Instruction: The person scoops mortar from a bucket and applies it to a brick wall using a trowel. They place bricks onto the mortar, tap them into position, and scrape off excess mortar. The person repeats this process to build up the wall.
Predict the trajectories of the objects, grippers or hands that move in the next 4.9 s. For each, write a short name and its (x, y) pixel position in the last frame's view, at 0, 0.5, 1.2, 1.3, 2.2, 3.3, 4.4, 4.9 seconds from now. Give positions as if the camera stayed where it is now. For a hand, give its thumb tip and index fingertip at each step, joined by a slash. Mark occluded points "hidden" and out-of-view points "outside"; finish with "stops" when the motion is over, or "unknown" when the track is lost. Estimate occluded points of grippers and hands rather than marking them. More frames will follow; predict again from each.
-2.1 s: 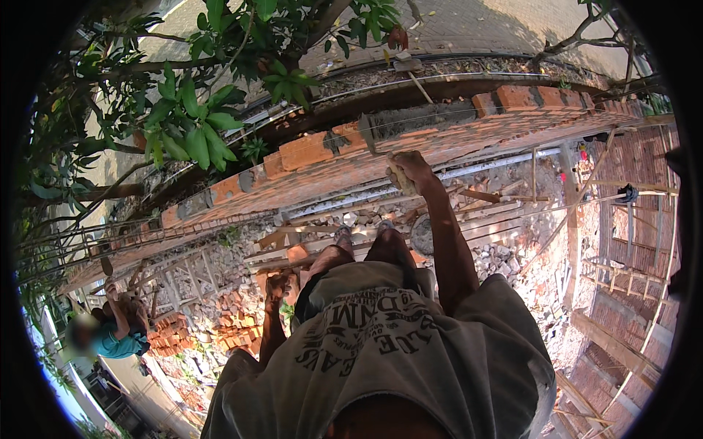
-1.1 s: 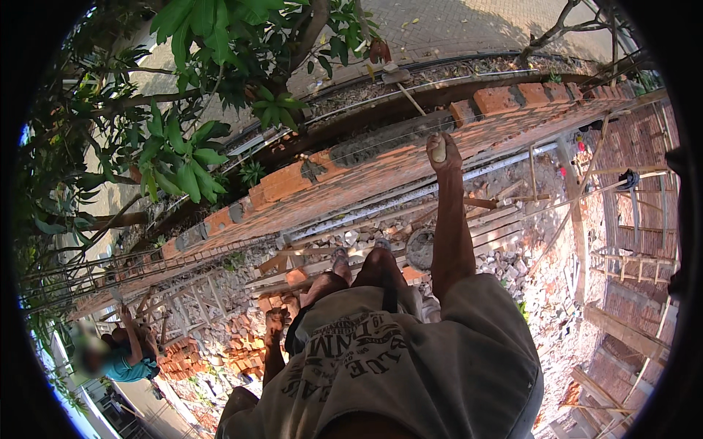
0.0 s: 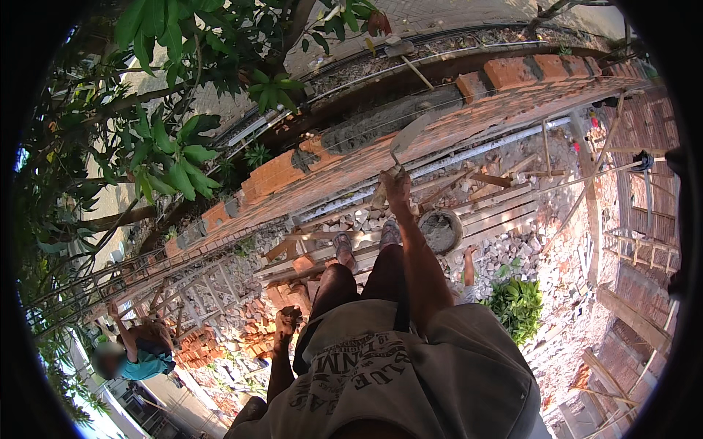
steel trowel with wooden handle: (402, 148) (332, 173) (459, 242) (451, 234) (447, 242) (400, 203) (314, 177) (367, 156)
left hand: (296, 307)/(299, 309) (275, 310)/(276, 316) (264, 333)/(261, 334) (258, 336)/(254, 336) (257, 317)/(255, 321) (284, 296)/(291, 298) (296, 284)/(299, 284) (285, 289)/(289, 294)
right hand: (383, 174)/(387, 170) (319, 206)/(327, 200) (450, 254)/(452, 255) (442, 246)/(445, 246) (436, 258)/(438, 260) (416, 233)/(419, 233) (343, 208)/(346, 188) (369, 172)/(373, 176)

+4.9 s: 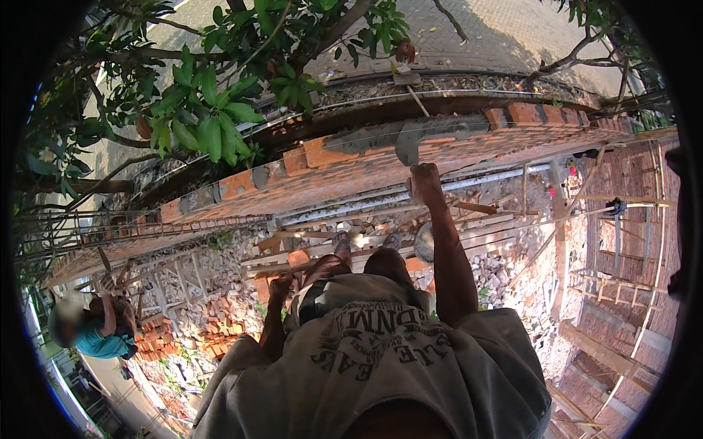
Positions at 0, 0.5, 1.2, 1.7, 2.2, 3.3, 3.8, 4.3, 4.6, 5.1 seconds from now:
steel trowel with wooden handle: (410, 154) (336, 163) (358, 153) (428, 157) (329, 171) (463, 197) (449, 223) (418, 224) (386, 234) (375, 242)
left hand: (290, 274)/(293, 281) (284, 266)/(286, 272) (275, 274)/(275, 278) (273, 275)/(274, 278) (256, 294)/(257, 294) (283, 276)/(282, 277) (288, 262)/(290, 265) (330, 305)/(327, 311) (333, 299)/(327, 304) (338, 268)/(320, 265)
right hand: (409, 167)/(411, 172) (344, 177)/(345, 179) (368, 150)/(356, 152) (408, 172)/(409, 171) (318, 196)/(324, 199) (454, 217)/(461, 214) (441, 234)/(441, 244) (426, 239)/(428, 242) (391, 236)/(394, 239) (381, 244)/(384, 249)

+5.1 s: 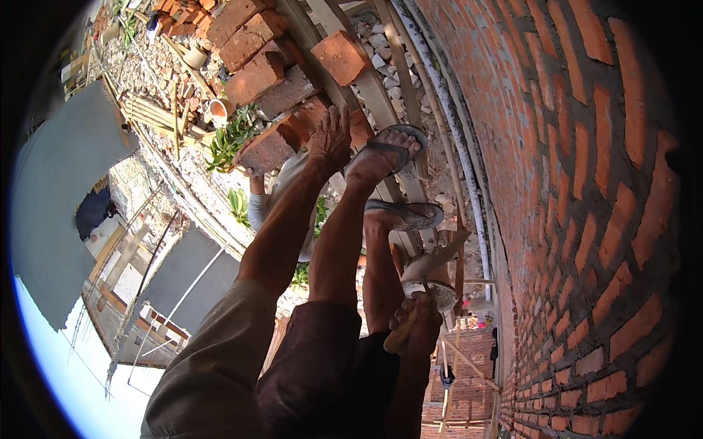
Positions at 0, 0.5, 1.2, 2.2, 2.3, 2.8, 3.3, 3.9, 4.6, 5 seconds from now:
steel trowel with wooden handle: (428, 272) (446, 280) (451, 347) (349, 336) (363, 344) (329, 358) (340, 369) (429, 399) (502, 417) outside
orange clay brick: (351, 127) (345, 133) outside outside hidden (572, 417) (567, 390) (563, 394) (557, 407) (555, 409)
left hand: (349, 143)/(342, 106) (354, 151)/(334, 98) outside/(479, 438) unknown
right hand: (427, 297)/(417, 298) (420, 319)/(422, 317) (399, 366)/(413, 362) (320, 334)/(315, 332) (333, 345)/(327, 340) (298, 361)/(293, 359) (315, 373)/(307, 373) (395, 407)/(404, 402) (475, 425)/(477, 419) outside/(480, 438)

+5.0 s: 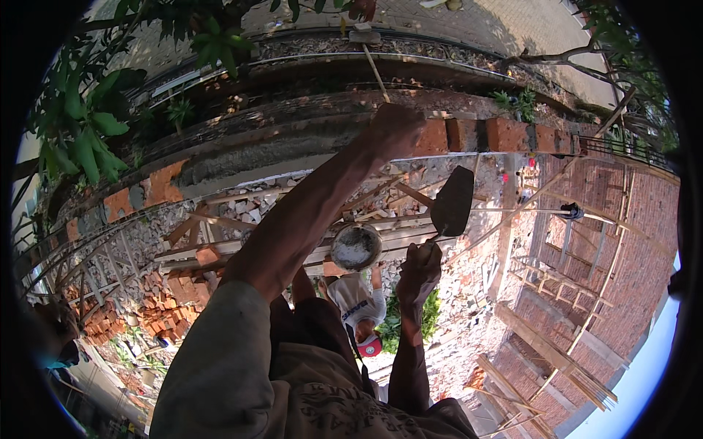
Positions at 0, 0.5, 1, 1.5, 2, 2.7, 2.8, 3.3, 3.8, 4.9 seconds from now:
steel trowel with wooden handle: (447, 213) (524, 151) (547, 212) (401, 172) (367, 241) (335, 235) (325, 232) (236, 253) (246, 261) (227, 266)
dark reddish-brown brick: hidden hidden hidden hidden hidden (227, 288) (227, 288) (236, 287) (239, 295) (162, 280)
orange clay brick: hidden hidden hidden hidden hidden (224, 273) (224, 273) (224, 273) (238, 279) (198, 261)
left hand: (410, 136)/(416, 124) (412, 137)/(417, 124) (412, 134)/(421, 124) (409, 132)/(418, 119) (335, 197)/(346, 177) (228, 305)/(232, 315) (233, 298)/(240, 306) (235, 301)/(239, 297) (234, 302)/(236, 297) (179, 286)/(163, 276)
right hand: (416, 245)/(426, 241) (490, 146)/(496, 138) (499, 184)/(497, 182) (352, 173)/(359, 176) (325, 252)/(333, 252) (339, 259)/(346, 257) (333, 256)/(339, 253) (252, 254)/(250, 247) (256, 260)/(262, 256) (241, 294)/(246, 283)

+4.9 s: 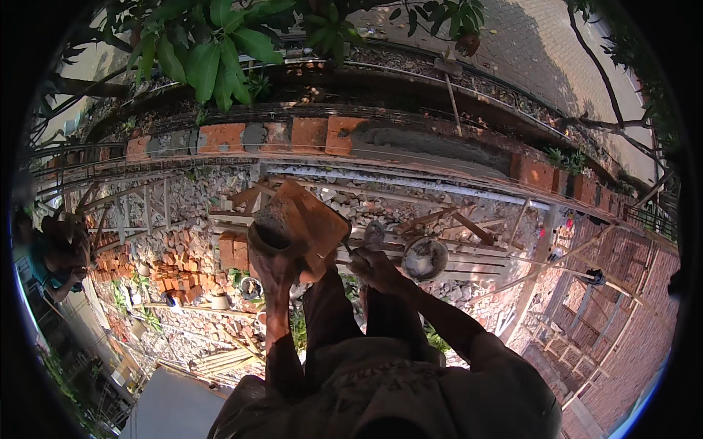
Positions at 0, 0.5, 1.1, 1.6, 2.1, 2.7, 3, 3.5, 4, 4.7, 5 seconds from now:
steel trowel with wooden handle: (341, 237) (416, 264) (419, 280) (421, 270) (419, 240) (436, 265) (433, 258) (481, 135) (558, 134) (509, 166) (571, 161)
dark reddish-brown brick: (277, 228) (482, 115) (484, 150) stops
orange clay brick: (311, 223) (395, 230) (408, 248) (412, 240) (385, 214) (391, 129) (393, 131) (389, 132) (393, 135) (390, 135) (387, 137)
left hand: (297, 241)/(272, 226) (458, 143)/(477, 91) (473, 164)/(483, 143) (440, 225)/(418, 201) (415, 239)/(409, 204) (384, 147)/(411, 107) (386, 144)/(409, 109) (362, 129)/(368, 109) (448, 138)/(444, 117) (447, 147)/(444, 128) (444, 146)/(444, 126)
right hand: (350, 268)/(353, 259) (415, 289)/(415, 284) (413, 305)/(411, 304) (410, 301)/(414, 297) (415, 285)/(423, 276) (423, 296)/(428, 295) (421, 298)/(428, 294) (502, 190)/(509, 166) (560, 187)/(570, 172) (537, 213)/(539, 189) (561, 209)/(573, 196)

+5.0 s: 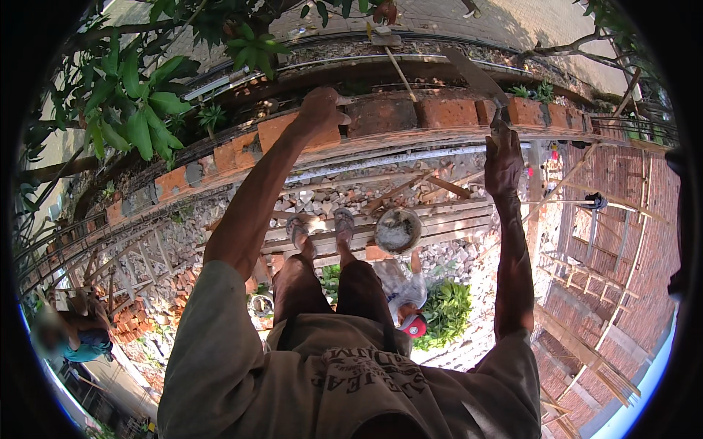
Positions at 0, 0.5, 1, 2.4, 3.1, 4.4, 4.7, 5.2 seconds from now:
steel trowel with wooden handle: (483, 86) (469, 96) (498, 109) (420, 66) (346, 44) (263, 197) (257, 177) (263, 163)
left hand: (348, 122)/(343, 104) (345, 124)/(335, 105) (346, 123)/(338, 104) (267, 306)/(265, 307) (265, 197)/(270, 198) (270, 297)/(265, 304) (270, 314)/(262, 318) (218, 267)/(221, 270)
right hand: (490, 140)/(499, 121) (492, 144)/(492, 124) (497, 159)/(504, 147) (406, 90)/(410, 75) (334, 94)/(330, 74) (283, 225)/(287, 216) (258, 198)/(260, 203) (267, 192)/(267, 194)

